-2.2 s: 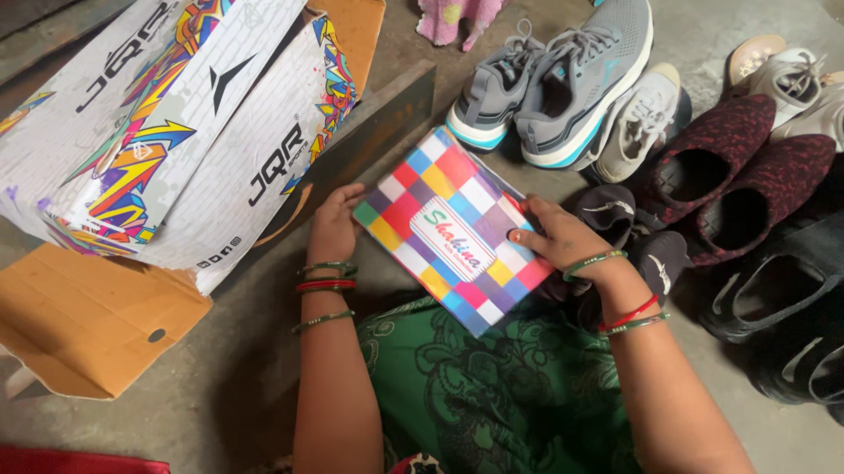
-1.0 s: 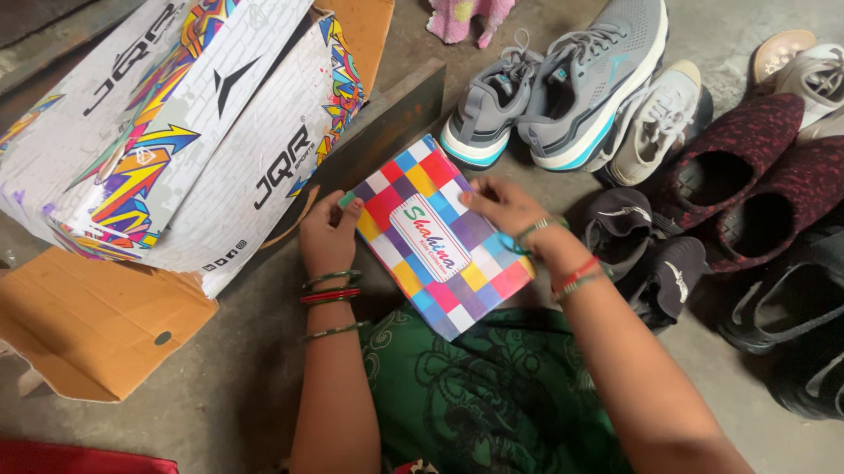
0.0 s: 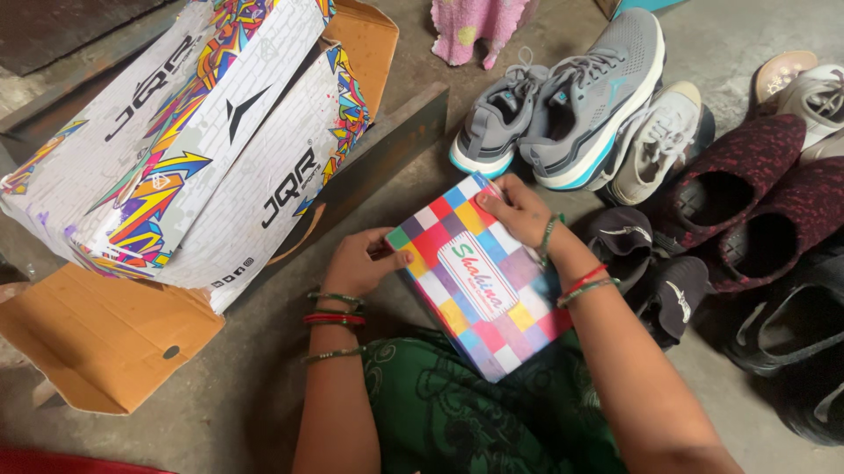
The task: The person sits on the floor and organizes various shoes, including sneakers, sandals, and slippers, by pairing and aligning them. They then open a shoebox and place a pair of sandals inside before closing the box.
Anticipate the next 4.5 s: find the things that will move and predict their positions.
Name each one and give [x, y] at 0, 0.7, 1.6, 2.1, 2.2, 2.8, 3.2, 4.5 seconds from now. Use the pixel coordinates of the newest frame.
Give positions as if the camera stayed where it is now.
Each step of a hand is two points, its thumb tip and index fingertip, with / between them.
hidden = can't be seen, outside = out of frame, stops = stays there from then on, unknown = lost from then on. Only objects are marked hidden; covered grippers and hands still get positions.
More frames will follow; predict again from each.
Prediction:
multicolored checkered Shahina shoebox: [477, 276] [480, 280] [453, 243] [452, 249] [451, 245] [454, 239] [452, 243] [426, 252]
left hand: [408, 256]/[403, 237] [406, 240]/[401, 232] [442, 279]/[397, 258] [429, 266]/[390, 246] [448, 255]/[414, 226] [470, 264]/[424, 230] [471, 270]/[423, 232] [655, 61]/[660, 28]
right hand: [482, 200]/[490, 198] [475, 194]/[473, 196] [497, 242]/[510, 207] [500, 252]/[508, 210] [486, 256]/[494, 216] [499, 270]/[513, 230] [499, 278]/[513, 240] [662, 54]/[664, 25]

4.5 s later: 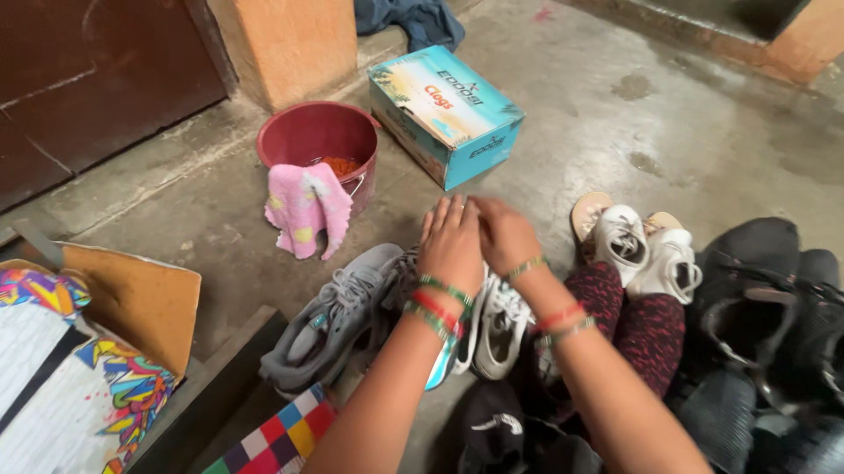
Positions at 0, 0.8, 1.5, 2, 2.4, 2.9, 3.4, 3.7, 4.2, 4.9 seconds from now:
turquoise Eddosi Clogs shoebox: [446, 116] [451, 111] [548, 123] outside outside outside outside outside [396, 452] [325, 450]
left hand: [472, 231]/[468, 199] [450, 214]/[441, 185] [513, 224]/[514, 166] outside outside outside outside outside [282, 371]/[256, 333] [172, 417]/[110, 399]
right hand: [477, 221]/[471, 196] [451, 164]/[457, 154] [623, 203]/[619, 186] outside outside outside outside [576, 436]/[591, 403] [525, 344]/[564, 284] [437, 293]/[423, 272]

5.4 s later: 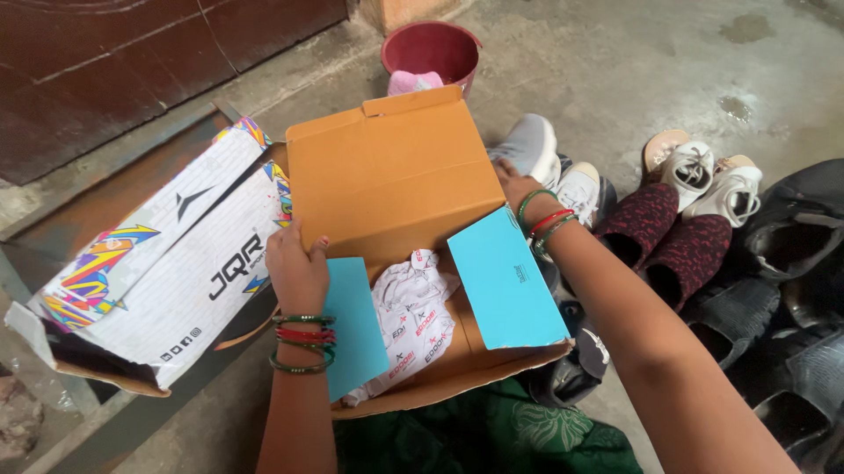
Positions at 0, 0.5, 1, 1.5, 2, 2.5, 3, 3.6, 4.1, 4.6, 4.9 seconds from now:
turquoise Eddosi Clogs shoebox: [415, 276] [418, 273] [413, 298] [425, 264] [403, 262] [411, 290] [436, 289] [433, 264] [424, 286] [411, 262] [411, 262]
grey sneaker with turquoise accents: [527, 151] [576, 158] [480, 343] [368, 409] [405, 365] [378, 301] [430, 287] [421, 291] [422, 285] [398, 294] [395, 284]
grey sneaker with turquoise accents: [432, 184] [432, 184] [432, 184] [432, 184] [432, 184] [432, 184] [432, 184] [432, 184] [432, 184] [432, 184] [489, 164]
left hand: [322, 241]/[296, 219] [380, 264]/[302, 224] [352, 286]/[320, 244] [331, 282]/[321, 246] [419, 351]/[407, 256] [419, 307]/[378, 281] [442, 307]/[455, 295] [446, 292]/[451, 279] [439, 292]/[441, 284] [437, 305]/[430, 290] [439, 311]/[435, 289]
right hand: [493, 210]/[477, 182] [576, 190]/[608, 158] [520, 335]/[532, 249] [457, 413]/[464, 357] [491, 383]/[493, 333] [489, 339]/[507, 262] [625, 261]/[634, 231] [514, 261]/[519, 246] [606, 261]/[635, 235] [518, 205]/[519, 202] [478, 178]/[503, 175]

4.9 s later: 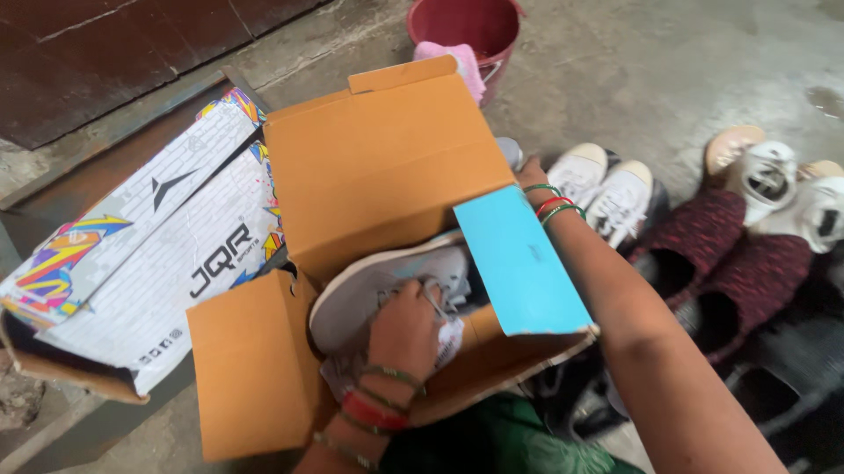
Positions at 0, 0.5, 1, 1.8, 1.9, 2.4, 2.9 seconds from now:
turquoise Eddosi Clogs shoebox: [409, 257] [409, 257] [409, 257] [409, 257] [409, 257] [397, 286] [402, 284]
grey sneaker with turquoise accents: [392, 292] [397, 294] [394, 297] [449, 305] stops
grey sneaker with turquoise accents: [509, 155] [514, 136] [723, 101] [371, 281] [378, 297] [446, 366] [458, 349]
left hand: [442, 321]/[439, 296] [441, 319]/[440, 304] [453, 314]/[445, 293] [359, 327]/[330, 265] [352, 337]/[338, 269] [415, 349]/[454, 308] [400, 307]/[427, 255]
right hand: [498, 168]/[526, 164] [501, 150]/[520, 151] outside [473, 399]/[453, 385] [477, 359]/[459, 355] [574, 357]/[573, 277] [537, 404]/[543, 326]

